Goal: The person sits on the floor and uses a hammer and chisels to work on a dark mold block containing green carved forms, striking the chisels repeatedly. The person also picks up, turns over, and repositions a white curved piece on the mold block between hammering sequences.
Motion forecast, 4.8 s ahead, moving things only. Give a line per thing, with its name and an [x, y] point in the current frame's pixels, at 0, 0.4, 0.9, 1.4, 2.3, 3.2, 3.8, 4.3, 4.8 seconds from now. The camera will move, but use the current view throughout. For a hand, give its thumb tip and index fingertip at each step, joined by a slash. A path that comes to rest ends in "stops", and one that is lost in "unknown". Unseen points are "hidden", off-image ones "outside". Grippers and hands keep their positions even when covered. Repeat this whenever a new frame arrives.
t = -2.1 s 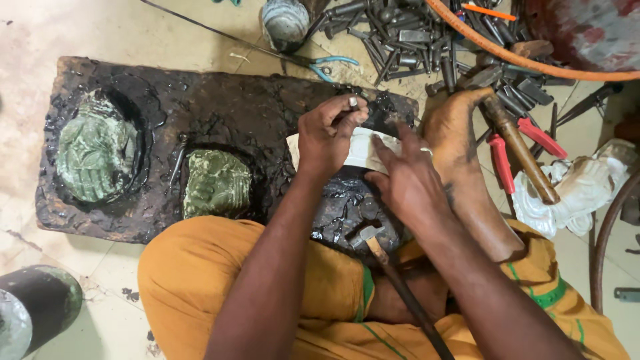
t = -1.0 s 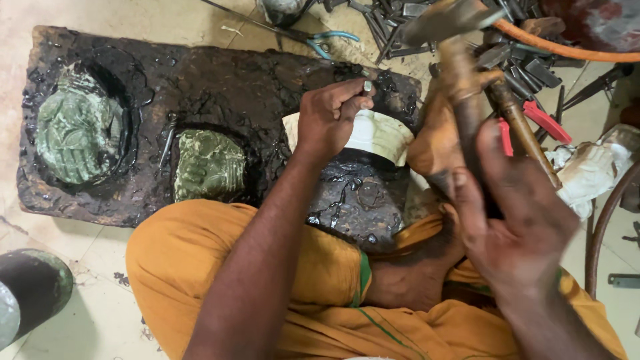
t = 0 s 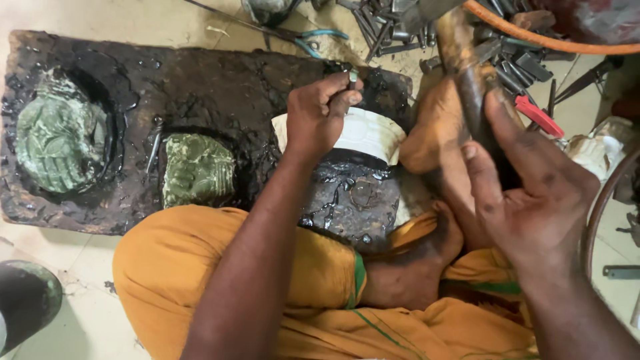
wooden-handled hammer with tapered steel head: [474, 98] [426, 112] [474, 95] [429, 108] [497, 105] [453, 118] [498, 110] [476, 114] [431, 134]
small steel chisel: [350, 86] [353, 88] [354, 88] [355, 90] [362, 92] [363, 93] stops
left hand: [351, 94]/[355, 81] [356, 95]/[356, 80] [359, 94]/[359, 80] [361, 94]/[361, 83] [362, 95]/[366, 78] [366, 98]/[365, 84] [370, 98]/[370, 87] stops
right hand: [478, 146]/[503, 102] [442, 152]/[453, 107] [480, 139]/[500, 94] [438, 153]/[445, 109] [500, 154]/[527, 116] [446, 164]/[458, 125] [496, 154]/[525, 115] [470, 161]/[486, 119] [451, 165]/[465, 127]

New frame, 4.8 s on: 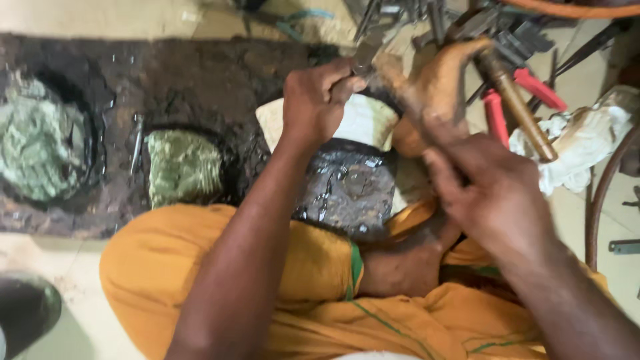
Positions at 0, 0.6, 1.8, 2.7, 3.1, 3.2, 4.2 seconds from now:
wooden-handled hammer with tapered steel head: [418, 112] [492, 86] [450, 91] [416, 98] [428, 88] [442, 81] [461, 75]
small steel chisel: [354, 78] [353, 76] [349, 73] [343, 77] [335, 69] [336, 68] [333, 75]
left hand: [361, 80]/[359, 65] [359, 80]/[355, 72] [352, 76]/[352, 65] [349, 77]/[348, 69] [344, 72]/[347, 55] [345, 71]/[343, 59] [338, 76]/[337, 62]
right hand: [444, 145]/[456, 102] [467, 146]/[483, 104] [438, 134]/[452, 87] [427, 144]/[431, 94] [436, 149]/[448, 105] [458, 139]/[478, 94] [475, 136]/[505, 80]

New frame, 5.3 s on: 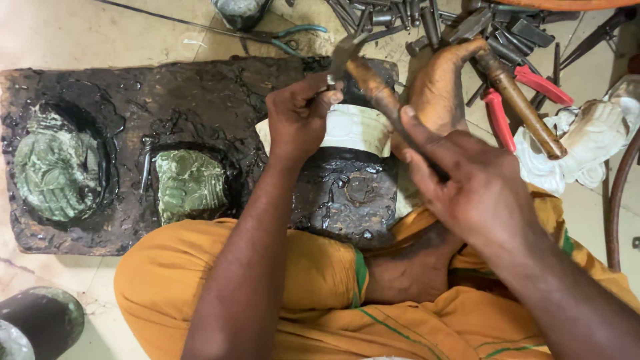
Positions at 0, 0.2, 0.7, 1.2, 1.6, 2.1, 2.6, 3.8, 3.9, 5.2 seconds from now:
wooden-handled hammer with tapered steel head: [394, 112] [475, 94] [499, 93] [484, 83] [431, 92] [489, 97] [440, 112] [426, 161] [417, 165] [359, 133]
small steel chisel: [330, 90] [321, 84] [343, 89] [341, 87] [342, 88] [346, 91] [355, 91] [316, 79] [316, 80] [269, 137]
left hand: [335, 91]/[330, 81] [331, 86]/[330, 74] [347, 89]/[352, 79] [347, 86]/[344, 75] [349, 87]/[347, 79] [350, 90]/[353, 79] [359, 95]/[360, 81] [333, 76]/[328, 69] [333, 77]/[328, 70] [289, 174]/[278, 133]
right hand: [409, 159]/[409, 113] [471, 153]/[498, 108] [501, 159]/[533, 114] [479, 144]/[500, 93] [430, 138]/[435, 87] [493, 151]/[521, 103] [442, 160]/[452, 121] [418, 186]/[438, 162] [409, 195]/[425, 168] [370, 175]/[376, 138]

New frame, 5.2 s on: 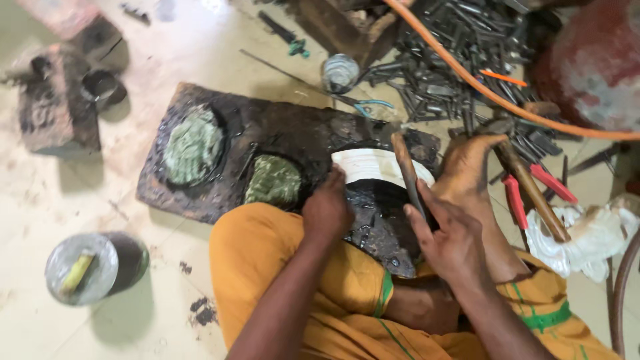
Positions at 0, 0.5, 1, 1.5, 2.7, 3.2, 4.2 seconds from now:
wooden-handled hammer with tapered steel head: [410, 180] [378, 176] [397, 176] [414, 177] [456, 173] [442, 197] [464, 158]
small steel chisel: [335, 173] [341, 173] [343, 173] [341, 176] [339, 169] [355, 152] [387, 147]
left hand: [341, 204]/[342, 172] [347, 204]/[346, 170] [353, 208]/[347, 172] [351, 211]/[346, 171] [354, 210]/[350, 166] [361, 145]/[361, 152] [393, 147]/[397, 139]
right hand: [412, 213]/[423, 186] [388, 202]/[383, 177] [403, 201]/[400, 173] [412, 200]/[419, 177] [445, 201]/[463, 171] [437, 216]/[451, 192] [465, 193]/[480, 158]

